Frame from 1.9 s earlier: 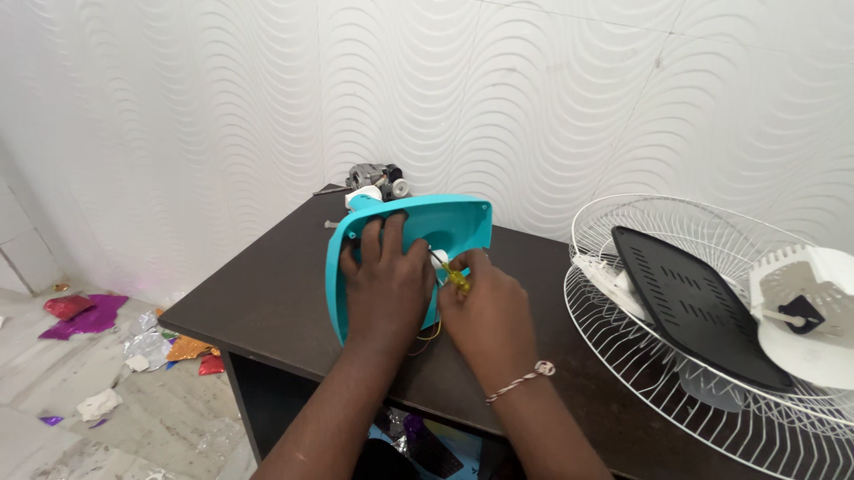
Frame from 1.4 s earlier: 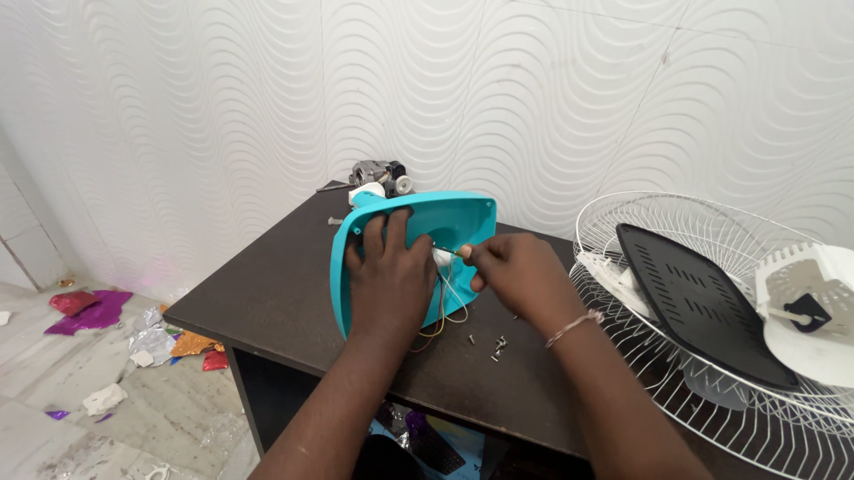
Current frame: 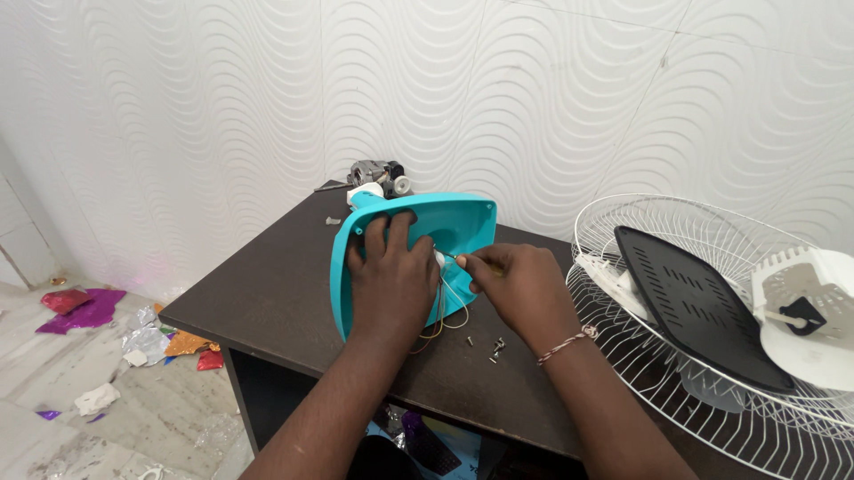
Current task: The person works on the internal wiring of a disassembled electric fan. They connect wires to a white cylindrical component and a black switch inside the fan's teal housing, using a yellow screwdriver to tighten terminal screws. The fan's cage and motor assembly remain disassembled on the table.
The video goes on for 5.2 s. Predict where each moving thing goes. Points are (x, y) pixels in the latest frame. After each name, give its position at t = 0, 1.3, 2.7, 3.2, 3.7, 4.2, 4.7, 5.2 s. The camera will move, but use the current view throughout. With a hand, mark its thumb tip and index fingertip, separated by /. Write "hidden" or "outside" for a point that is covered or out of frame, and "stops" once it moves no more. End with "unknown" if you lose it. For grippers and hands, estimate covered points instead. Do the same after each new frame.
yellow screwdriver: (462, 260) (473, 269) (459, 266) (461, 278) (474, 284) (475, 280) (478, 285) (480, 286)
teal fan base: (415, 259) (420, 261) (415, 265) (414, 265) (413, 269) (414, 272) stops
left hand: (432, 264)/(423, 253) (431, 262)/(426, 254) (431, 263)/(410, 269) (407, 262)/(408, 261) (407, 257)/(403, 257) (407, 255)/(407, 254) (413, 246)/(410, 244) (412, 243)/(412, 241)
right hand: (458, 258)/(468, 262) (458, 272)/(476, 262) (455, 262)/(459, 273) (455, 287)/(466, 268) (459, 285)/(465, 273) (460, 282)/(466, 273) (463, 284)/(466, 273) (466, 285)/(472, 271)

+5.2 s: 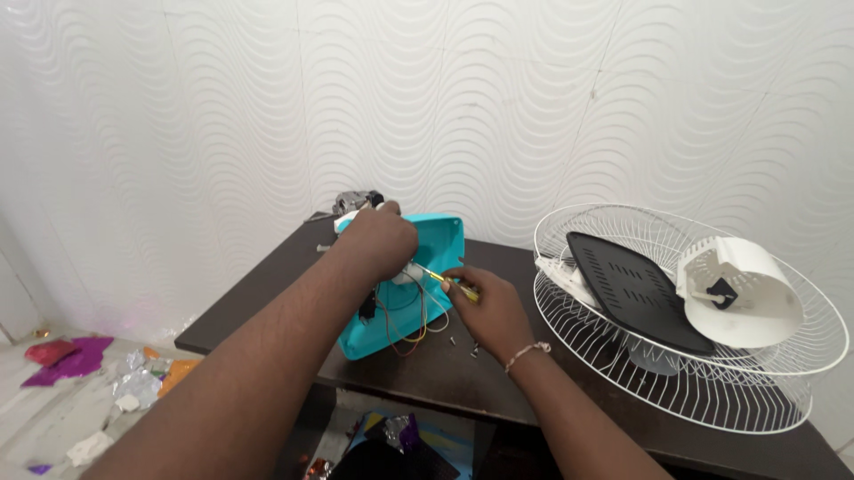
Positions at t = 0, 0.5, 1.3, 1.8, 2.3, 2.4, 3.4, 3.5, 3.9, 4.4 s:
yellow screwdriver: (455, 285) (454, 290) (448, 285) (454, 286) (439, 276) (439, 275) (527, 329) stops
left hand: (394, 255)/(393, 253) (391, 259)/(396, 254) (389, 262)/(397, 258) (389, 264)/(395, 254) (392, 264)/(397, 255) (394, 264)/(400, 254) (402, 266)/(391, 267) (401, 263)/(392, 267) (425, 268)/(414, 274) (350, 275)/(302, 225)
right hand: (443, 285)/(447, 273) (441, 286)/(442, 276) (442, 283)/(438, 278) (437, 286)/(443, 276) (437, 276)/(437, 282) (442, 276)/(441, 286) (526, 339)/(528, 322) (524, 335)/(526, 322) (521, 335)/(525, 324) (523, 332)/(538, 318)

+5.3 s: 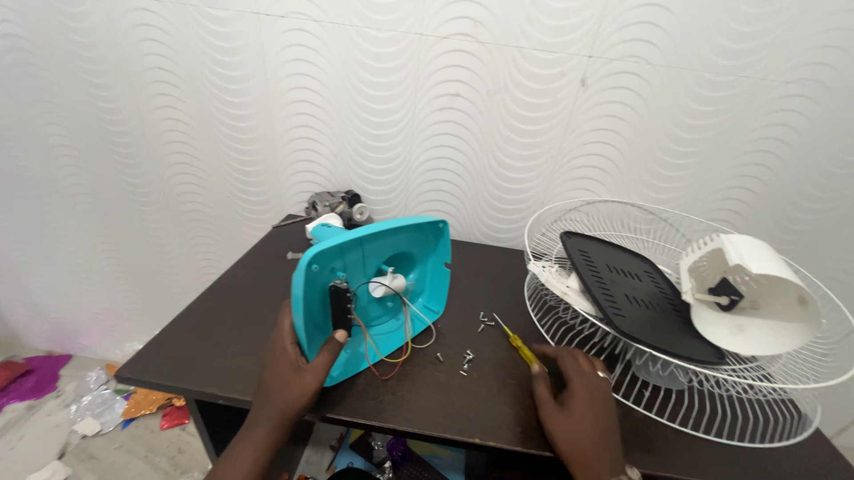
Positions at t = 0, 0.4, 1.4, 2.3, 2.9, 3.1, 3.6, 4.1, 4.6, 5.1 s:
small metal screw: hidden hidden (657, 404) (663, 390) hidden hidden hidden (545, 372) (519, 359) hidden
left hand: (344, 332)/(317, 295) (326, 348)/(260, 316) outside/(643, 445) outside/(653, 422) outside/(622, 431) (601, 456)/(598, 431) (560, 422)/(575, 423) (533, 370)/(535, 359) (510, 362)/(518, 345) (399, 358)/(380, 336)
right hand: (535, 373)/(540, 353) (662, 434)/(670, 420) (664, 411)/(671, 414) (665, 396)/(674, 398) (656, 402)/(665, 404) (657, 401)/(665, 402) (659, 414)/(671, 409) (557, 394)/(558, 372) (530, 366)/(525, 349) (533, 365)/(531, 354)

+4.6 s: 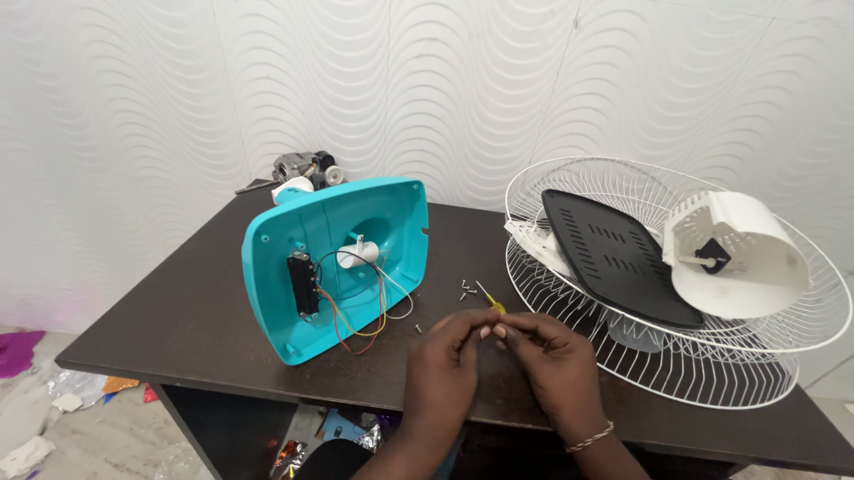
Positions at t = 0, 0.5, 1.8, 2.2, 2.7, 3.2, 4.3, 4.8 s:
small metal screw: (492, 328) hidden hidden hidden hidden hidden (307, 257) (303, 254)
left hand: (482, 332)/(490, 314) (360, 333)/(333, 311) (308, 278)/(271, 253) (309, 276)/(240, 232) (311, 282)/(259, 228) (305, 281)/(257, 227) (308, 280)/(260, 234) (309, 281)/(260, 234)
right hand: (504, 334)/(500, 317) (508, 333)/(507, 322) (501, 338)/(501, 330) (503, 340)/(502, 334) (499, 342)/(501, 334) (388, 309)/(391, 298) (309, 263)/(308, 257) (308, 256)/(306, 250)

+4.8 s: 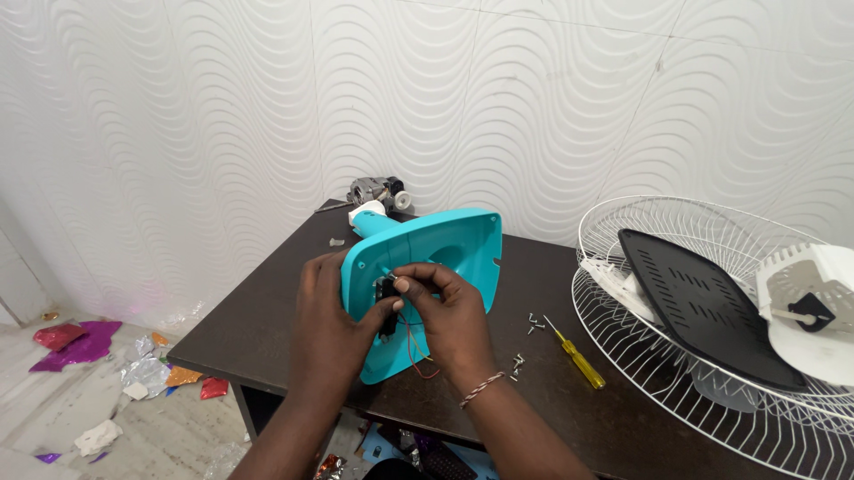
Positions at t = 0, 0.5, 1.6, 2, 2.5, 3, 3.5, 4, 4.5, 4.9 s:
yellow screwdriver: (572, 351) (572, 351) (572, 351) (572, 351) (572, 351) (573, 351) (573, 351) (574, 343) (445, 347) (434, 342)
left hand: (398, 304)/(356, 256) (397, 302)/(355, 258) (391, 292)/(391, 265) (381, 290)/(390, 268) (386, 292)/(388, 272) stops
right hand: (399, 280)/(395, 273) (397, 281)/(393, 275) (392, 282)/(392, 278) (392, 283)/(393, 281) (391, 290)/(396, 291) (509, 337)/(517, 333) (572, 368)/(586, 352) (578, 356)/(586, 342) (452, 381)/(452, 333) (435, 367)/(435, 322)

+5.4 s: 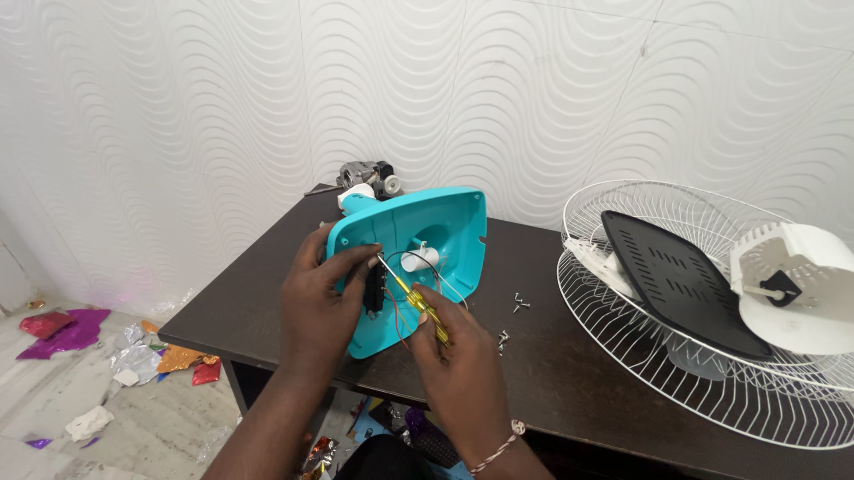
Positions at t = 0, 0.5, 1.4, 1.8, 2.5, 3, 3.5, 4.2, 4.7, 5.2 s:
yellow screwdriver: (418, 300) (419, 299) (431, 283) (428, 281) (432, 278) (434, 275) (435, 277) (432, 273) (417, 287) (425, 284)
right hand: (422, 321)/(418, 290) (423, 318)/(418, 287) (418, 289)/(424, 273) (421, 294)/(428, 272) (424, 288)/(439, 277) (422, 269)/(435, 278) (418, 271)/(434, 277) (421, 275)/(431, 269) (404, 296)/(423, 290) (413, 289)/(422, 273)

